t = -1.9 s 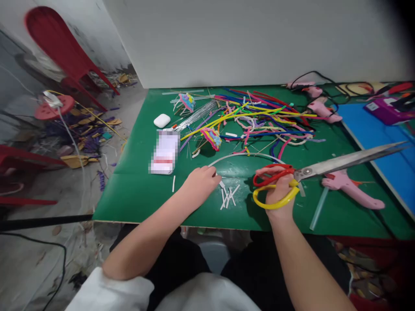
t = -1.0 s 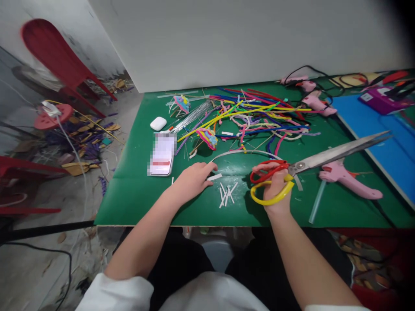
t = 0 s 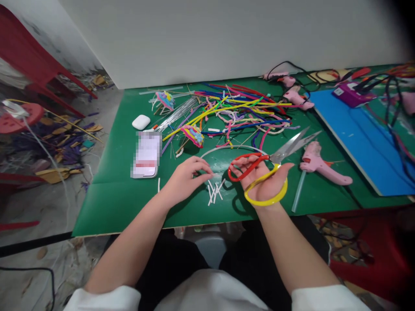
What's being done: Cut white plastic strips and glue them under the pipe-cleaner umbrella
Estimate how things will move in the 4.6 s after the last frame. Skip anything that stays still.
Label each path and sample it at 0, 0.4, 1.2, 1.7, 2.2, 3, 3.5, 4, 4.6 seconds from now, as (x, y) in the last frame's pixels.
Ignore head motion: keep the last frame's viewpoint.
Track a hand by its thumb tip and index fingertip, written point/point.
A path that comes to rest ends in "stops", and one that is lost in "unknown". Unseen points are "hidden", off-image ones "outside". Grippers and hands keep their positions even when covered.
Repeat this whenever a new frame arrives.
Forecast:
large scissors with red and yellow handles: (275, 161) (278, 159) (253, 226) (243, 229) (239, 228) (235, 228) (235, 232) (237, 226) (237, 230)
short wide white plastic strip: (213, 176) (240, 206) (206, 189) stops
left hand: (213, 176)/(213, 177) (238, 204)/(237, 206) (206, 182)/(203, 180) (211, 196)/(205, 177) (207, 196)/(199, 176) (208, 197)/(202, 181) stops
right hand: (293, 163)/(252, 161) (291, 160)/(254, 160) (244, 265)/(241, 219) (226, 265)/(248, 237) (220, 257)/(244, 237) (226, 266)/(236, 237) (224, 256)/(233, 241) (223, 266)/(235, 240) (225, 258)/(234, 240)

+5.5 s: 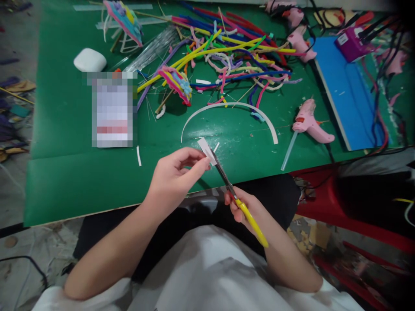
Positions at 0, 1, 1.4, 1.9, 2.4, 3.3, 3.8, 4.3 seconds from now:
short wide white plastic strip: (207, 150) (204, 150) (204, 151) (203, 152) (203, 152) (202, 152) (203, 154) (209, 161)
left hand: (210, 160)/(207, 162) (209, 162)/(207, 166) (209, 161)/(207, 166) (205, 157)/(203, 164) (205, 156)/(203, 163) (205, 155)/(202, 163) (201, 154)/(202, 159) (207, 159)/(207, 168)
right hand: (229, 197)/(227, 204) (219, 210)/(228, 207) (220, 212)/(230, 207) (220, 210)/(229, 208) (221, 207)/(231, 209) (218, 211)/(230, 210) unknown

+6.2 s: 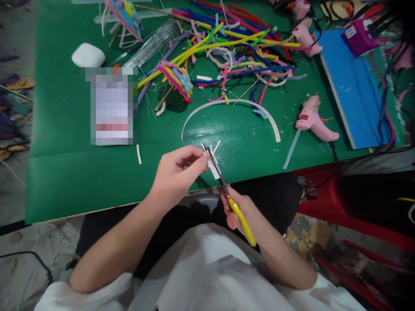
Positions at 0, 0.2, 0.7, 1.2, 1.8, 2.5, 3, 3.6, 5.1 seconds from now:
large scissors with red and yellow handles: hidden (226, 190) (226, 190) (226, 190) (235, 184) (281, 178) (288, 173) (305, 174) (270, 166)
short wide white plastic strip: (213, 167) (213, 167) (212, 167) (212, 166) (204, 157) (226, 183) (228, 181) (226, 183) (214, 160)
left hand: (208, 156)/(208, 164) (209, 156)/(208, 164) (208, 157)/(208, 164) (207, 157)/(207, 163) (199, 149)/(197, 155) (224, 180)/(224, 184) (223, 184)/(225, 188) (224, 180)/(221, 184) (209, 157)/(206, 160)

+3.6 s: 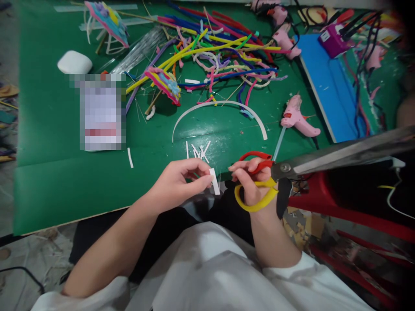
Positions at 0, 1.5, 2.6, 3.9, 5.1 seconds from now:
large scissors with red and yellow handles: (285, 168) (257, 163) (233, 191) (224, 196) (224, 196)
short wide white plastic strip: (215, 181) (202, 160) (187, 154) (194, 160) (195, 159)
left hand: (213, 178)/(210, 182) (197, 158)/(195, 160) (185, 152)/(182, 155) (192, 157)/(185, 165) (192, 157)/(186, 164)
right hand: (235, 169)/(249, 172) (245, 172)/(245, 163) (218, 221)/(229, 198) (218, 207)/(225, 207) (213, 219)/(227, 211)

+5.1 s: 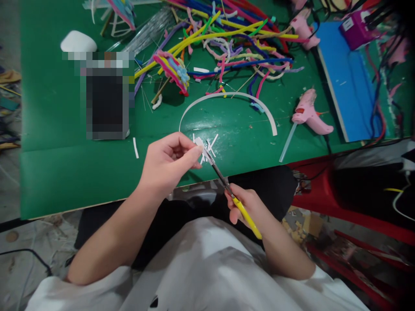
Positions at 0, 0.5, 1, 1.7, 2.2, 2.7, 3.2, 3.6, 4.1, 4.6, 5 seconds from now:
left hand: (202, 149)/(195, 155) (202, 148)/(196, 154) (205, 145)/(201, 149) (209, 152)/(204, 156) (208, 153)/(203, 156) (208, 150)/(203, 155) (206, 151)/(202, 155) (209, 155)/(205, 159) stops
right hand: (218, 213)/(232, 206) (220, 210)/(234, 205) (221, 206)/(234, 204) (218, 200)/(234, 202) (218, 203)/(235, 203) (217, 203)/(234, 202) (215, 209)/(230, 201) (216, 216)/(229, 201) (220, 210)/(234, 202) (217, 205)/(233, 203) (218, 204)/(233, 202)

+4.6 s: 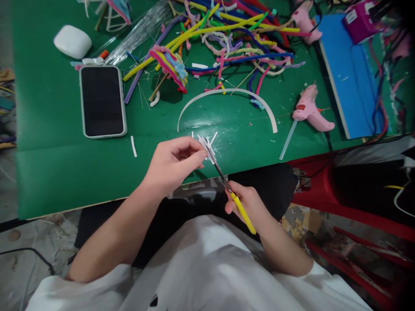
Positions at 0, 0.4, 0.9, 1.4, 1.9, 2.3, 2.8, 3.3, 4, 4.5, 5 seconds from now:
large scissors with red and yellow handles: (228, 186) (228, 186) (229, 182) (229, 181) (226, 180) (224, 181) (224, 179) (220, 182) stops
short wide white plastic strip: (208, 150) (208, 149) (213, 149) (212, 149) (210, 149) (208, 150) (211, 143) (198, 148) stops
left hand: (207, 154)/(205, 158) (208, 151)/(206, 157) (127, 116)/(85, 76) (136, 130)/(106, 90) (124, 150)/(103, 118) (120, 145)/(94, 111) (193, 145)/(194, 149) (192, 148)/(194, 150) stops
right hand: (216, 204)/(233, 201) (217, 203)/(233, 200) (221, 197)/(232, 200) (223, 198)/(233, 199) (219, 198)/(231, 198) (216, 198)/(227, 199) (220, 199)/(225, 197) (209, 199)/(223, 196) (208, 198)/(224, 196) stops

